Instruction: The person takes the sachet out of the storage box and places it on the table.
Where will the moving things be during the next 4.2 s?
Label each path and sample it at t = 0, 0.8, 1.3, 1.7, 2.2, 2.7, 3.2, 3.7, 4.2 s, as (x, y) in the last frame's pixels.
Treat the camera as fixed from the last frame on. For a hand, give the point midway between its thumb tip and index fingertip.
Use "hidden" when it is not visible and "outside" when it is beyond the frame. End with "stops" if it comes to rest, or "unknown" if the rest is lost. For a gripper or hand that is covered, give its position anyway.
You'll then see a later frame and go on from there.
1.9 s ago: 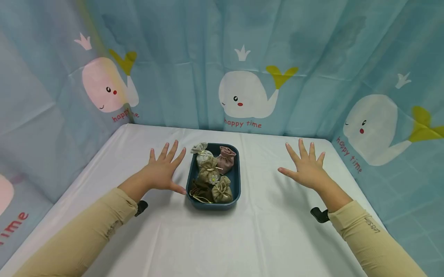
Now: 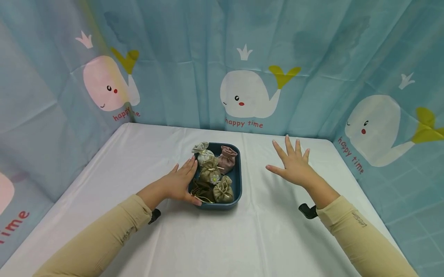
right hand: (267, 154) (247, 153) (234, 160) (228, 169) (221, 180) (221, 183) stops

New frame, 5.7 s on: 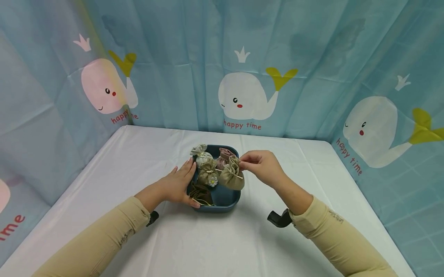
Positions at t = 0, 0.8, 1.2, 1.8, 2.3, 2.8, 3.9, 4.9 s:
plain beige drawstring sachet: (232, 176) (249, 165) (257, 161) (265, 158) (265, 161) (264, 164) (263, 168) (262, 169)
right hand: (233, 165) (252, 153) (261, 149) (268, 146) (268, 151) (267, 153) (265, 158) (268, 150)

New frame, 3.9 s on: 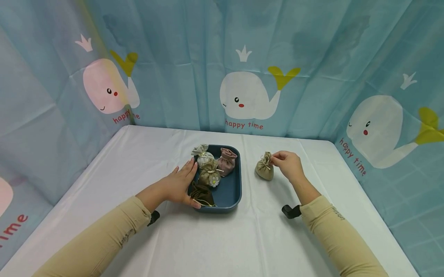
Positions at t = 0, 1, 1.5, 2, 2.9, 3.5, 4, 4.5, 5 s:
right hand: (267, 158) (270, 150) (257, 148) (237, 156) (203, 188) (197, 195) (197, 192) (202, 184) (207, 177)

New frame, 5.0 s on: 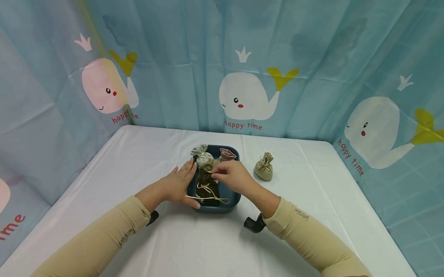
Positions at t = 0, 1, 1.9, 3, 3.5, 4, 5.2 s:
dark brown drawstring sachet: (207, 189) (226, 171) (255, 156) (283, 151) (287, 154) (284, 160) (281, 167)
right hand: (206, 177) (227, 158) (260, 142) (290, 138) (295, 142) (290, 150) (288, 155)

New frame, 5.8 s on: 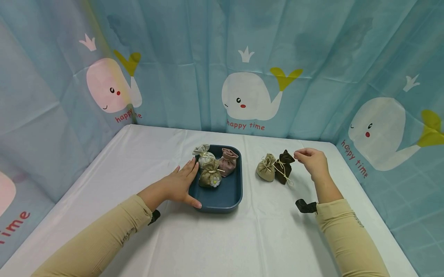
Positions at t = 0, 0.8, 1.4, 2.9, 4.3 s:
right hand: (292, 153) (283, 144) (255, 141) (211, 156) (210, 168)

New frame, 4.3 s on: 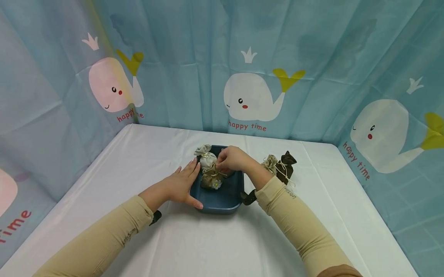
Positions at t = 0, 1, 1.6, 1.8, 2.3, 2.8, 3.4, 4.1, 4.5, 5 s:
beige sachet with a white daisy: (212, 177) (216, 172) (230, 166) (236, 165) (257, 158) (282, 156) (306, 152) (311, 157) (306, 162) (302, 164)
right hand: (212, 169) (215, 163) (230, 156) (236, 155) (260, 148) (289, 144) (313, 140) (320, 145) (311, 151) (307, 153)

